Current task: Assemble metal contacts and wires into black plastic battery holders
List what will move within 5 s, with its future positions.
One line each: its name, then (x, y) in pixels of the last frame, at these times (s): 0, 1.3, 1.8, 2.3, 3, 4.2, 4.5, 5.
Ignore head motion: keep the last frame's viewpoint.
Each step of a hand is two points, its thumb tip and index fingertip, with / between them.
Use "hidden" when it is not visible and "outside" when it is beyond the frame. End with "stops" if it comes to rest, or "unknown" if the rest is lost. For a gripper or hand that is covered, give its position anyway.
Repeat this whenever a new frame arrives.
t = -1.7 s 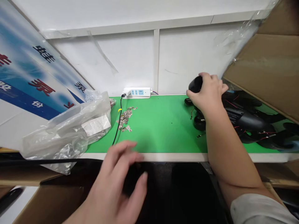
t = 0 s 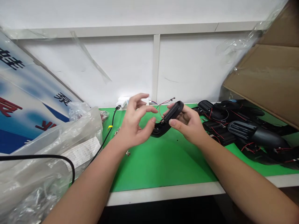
black plastic battery holder with wires: (167, 119) (169, 119) (161, 130) (168, 125) (173, 122) (174, 113) (168, 117) (167, 118)
left hand: (155, 120)/(157, 113) (167, 122)/(162, 127) (163, 134)/(151, 137) (164, 128)/(158, 135) (163, 128)/(161, 139) (161, 124)/(157, 127) (163, 125)/(157, 135) (153, 118)/(149, 132)
right hand: (167, 124)/(168, 109) (164, 138)/(169, 107) (164, 144)/(155, 118) (164, 143)/(162, 116) (166, 141)/(160, 120) (179, 117)/(168, 102) (172, 124)/(161, 113) (171, 124)/(160, 112)

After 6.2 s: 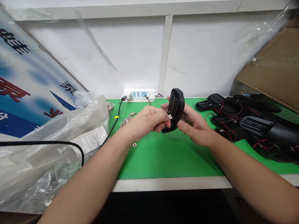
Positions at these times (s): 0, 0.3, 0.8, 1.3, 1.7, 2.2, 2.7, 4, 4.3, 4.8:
black plastic battery holder with wires: (175, 111) (176, 111) (177, 121) (177, 116) (176, 119) (176, 126) (180, 123) (175, 116) (173, 120) (164, 123)
left hand: (169, 118)/(168, 128) (168, 120)/(169, 130) (166, 126)/(164, 137) (163, 125)/(163, 135) (163, 131)/(162, 140) (164, 133)/(162, 141) (167, 128)/(166, 133) (170, 112)/(170, 116) (172, 115)/(164, 123) (170, 123)/(157, 124)
right hand: (178, 125)/(168, 101) (175, 130)/(171, 99) (178, 140)/(180, 105) (176, 138)/(171, 108) (177, 140)/(177, 105) (179, 142)/(173, 108) (175, 141)/(177, 110) (170, 132)/(174, 104) (171, 137)/(181, 104) (168, 135)/(165, 107)

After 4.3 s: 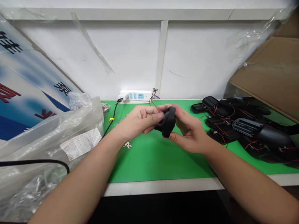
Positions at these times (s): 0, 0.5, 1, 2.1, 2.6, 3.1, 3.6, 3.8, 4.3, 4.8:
black plastic battery holder with wires: (167, 122) (159, 125) (174, 128) (171, 136) (175, 139) (171, 124) (166, 129) (166, 128) (132, 108) (133, 110)
left hand: (166, 117)/(159, 125) (164, 126)/(152, 126) (164, 128)/(159, 134) (164, 133)/(161, 138) (168, 136)/(162, 140) (167, 125)/(156, 129) (154, 103)/(146, 92) (160, 110)/(156, 101) (130, 88)/(143, 91) (127, 88)/(139, 92)
right hand: (165, 139)/(174, 107) (162, 138)/(159, 110) (167, 149)/(165, 123) (170, 151)/(161, 120) (168, 159)/(162, 121) (168, 146)/(164, 112) (169, 115)/(152, 125) (166, 113)/(155, 127) (155, 126)/(154, 119) (134, 148)/(131, 150)

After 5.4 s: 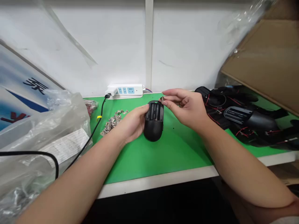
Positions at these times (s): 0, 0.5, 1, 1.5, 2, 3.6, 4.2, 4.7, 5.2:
black plastic battery holder with wires: (154, 121) (158, 125) (158, 127) (158, 127) (157, 129) (157, 127) (158, 129) (158, 129) (160, 131)
small metal battery contact: (162, 99) (157, 107) (156, 107) (156, 107) (156, 108) (155, 108) (155, 109) (155, 109) (158, 106)
left hand: (154, 104)/(160, 107) (160, 109)/(162, 113) (159, 110)/(160, 114) (159, 110)/(161, 114) (158, 111)/(158, 117) (157, 105)/(160, 116) (159, 109)/(165, 115) (159, 108)/(163, 118) (158, 104)/(161, 116)
right hand: (162, 103)/(161, 95) (160, 108)/(155, 109) (160, 109)/(155, 110) (160, 108)/(155, 110) (161, 110)/(155, 112) (157, 111)/(155, 108) (158, 113)/(157, 109) (159, 111)/(158, 110) (162, 103)/(158, 111)

